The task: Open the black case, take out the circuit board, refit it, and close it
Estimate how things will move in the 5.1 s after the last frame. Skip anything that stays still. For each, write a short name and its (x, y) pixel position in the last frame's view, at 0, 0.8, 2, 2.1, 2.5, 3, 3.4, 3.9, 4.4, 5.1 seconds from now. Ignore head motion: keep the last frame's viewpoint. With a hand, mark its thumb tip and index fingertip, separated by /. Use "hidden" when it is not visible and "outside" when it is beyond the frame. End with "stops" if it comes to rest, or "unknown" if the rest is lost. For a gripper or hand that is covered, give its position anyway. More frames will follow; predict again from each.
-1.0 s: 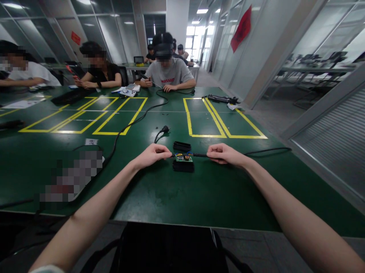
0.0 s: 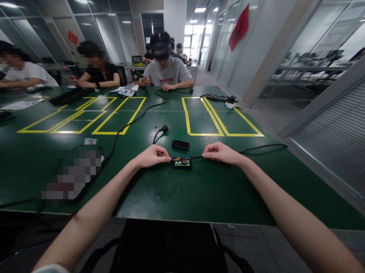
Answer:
black case top half: (181, 145) (181, 145) (181, 145) (181, 145) (182, 147) (182, 150) (183, 149) (183, 152) stops
left hand: (172, 161)/(168, 163) (172, 163)/(170, 163) (172, 156)/(170, 159) (171, 156)/(171, 158) (178, 164)/(179, 141) (177, 164)/(179, 140) (177, 163)/(181, 140) (178, 163)/(183, 147) (178, 162)/(183, 147) (177, 163)/(182, 150)
right hand: (200, 157)/(205, 160) (191, 163)/(197, 169) (190, 163)/(194, 163) (190, 161)/(193, 161) (190, 152)/(185, 150) (192, 151)/(190, 147) (192, 152)/(189, 149) (191, 153)/(192, 153) (193, 156)/(195, 156) (194, 155)/(195, 158)

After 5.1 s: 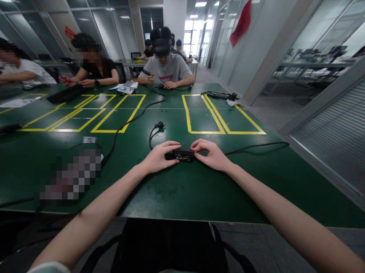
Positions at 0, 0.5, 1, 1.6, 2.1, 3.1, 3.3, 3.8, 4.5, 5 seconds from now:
left hand: (178, 161)/(183, 149) (178, 161)/(180, 153) (178, 162)/(179, 155) (180, 164)/(184, 157) (181, 164)/(184, 158) (183, 166)/(185, 158) (184, 167)/(185, 159) (184, 160)/(184, 154) (184, 165)/(185, 152) (185, 162)/(181, 158)
right hand: (194, 153)/(195, 156) (191, 164)/(193, 157) (189, 163)/(190, 155) (187, 165)/(183, 159) (187, 165)/(182, 159) (186, 166)/(183, 160) (185, 167)/(184, 161) (188, 163)/(182, 154) (191, 160)/(185, 153) (189, 159)/(189, 155)

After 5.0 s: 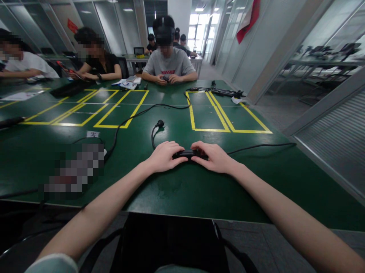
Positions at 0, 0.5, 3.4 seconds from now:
left hand: (187, 159)/(183, 155) (186, 160)/(191, 148) (182, 157)/(184, 156)
right hand: (192, 157)/(191, 153) (194, 148)/(195, 151) (250, 129)/(252, 127)

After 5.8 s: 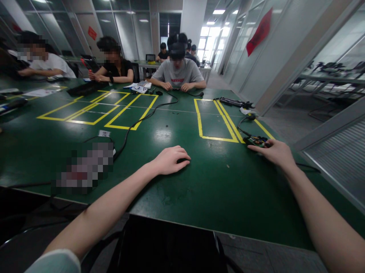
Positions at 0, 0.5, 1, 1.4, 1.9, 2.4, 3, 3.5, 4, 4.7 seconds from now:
green circuit board with black power cord: (257, 141) (260, 141) (241, 144) (192, 161) (191, 164) (192, 162) (191, 163) (190, 163) (190, 162) (189, 160)
left hand: (189, 162)/(190, 163) (188, 162)/(190, 163) (189, 162)/(190, 163) (195, 167)/(193, 158) (194, 183)/(197, 154) (190, 173)/(192, 159) (191, 172)/(192, 157) (180, 159)/(179, 158) (177, 160)/(178, 159) (178, 158)/(181, 156)
right hand: (247, 143)/(265, 149) (254, 143)/(262, 145) (235, 146)/(241, 149) (194, 168)/(194, 165) (191, 169)/(190, 161) (193, 166)/(194, 160) (194, 165)/(195, 161) (195, 165)/(193, 156) (195, 167)/(189, 152) (195, 170)/(188, 151)

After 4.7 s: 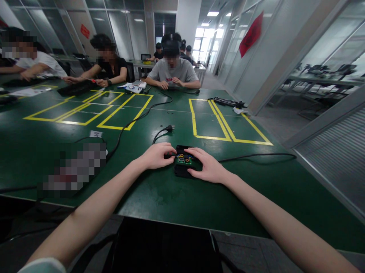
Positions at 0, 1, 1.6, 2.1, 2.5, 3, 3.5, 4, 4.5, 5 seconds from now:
green circuit board with black power cord: (184, 159) (185, 159) (184, 158) (186, 169) (188, 162) stops
black case bottom half: (184, 172) (184, 171) (186, 171) (186, 171) (188, 165) stops
left hand: (173, 158)/(176, 156) (174, 157)/(176, 157) (173, 156)/(173, 158) (173, 166)/(176, 166) (176, 160)/(179, 160) (175, 160)/(179, 161) (175, 160)/(177, 163) (176, 162)/(177, 166) (177, 153)/(180, 148) (179, 153)/(179, 146)
right hand: (189, 170)/(183, 151) (190, 167)/(183, 150) (203, 160)/(206, 161) (205, 170)/(207, 170) (201, 161)/(200, 164) (197, 159)/(199, 165) (197, 159)/(201, 166) (199, 162)/(201, 166) (195, 154)/(192, 149) (195, 154)/(194, 148)

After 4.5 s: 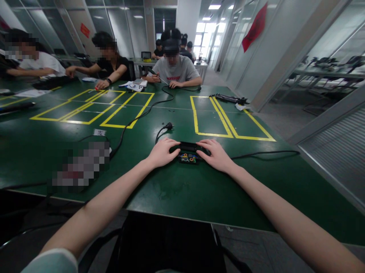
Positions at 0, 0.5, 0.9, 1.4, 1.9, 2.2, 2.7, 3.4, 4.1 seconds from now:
black case top half: (188, 147) (188, 148) (188, 148) (189, 149) (189, 149) (189, 149) (189, 150) (189, 156) (189, 155)
left hand: (178, 150)/(181, 146) (180, 150)/(181, 143) (179, 150)/(180, 145) (179, 151)/(181, 145) (179, 150)/(181, 145) (179, 150)/(180, 145) (175, 149)/(181, 145) (183, 159)/(183, 153) (183, 161)/(181, 155)
right hand: (197, 151)/(193, 146) (196, 151)/(195, 145) (195, 151)/(195, 145) (195, 151)/(196, 146) (197, 147)/(195, 145) (197, 147)/(195, 145) (197, 148)/(195, 148) (194, 160)/(200, 161) (193, 165)/(192, 156)

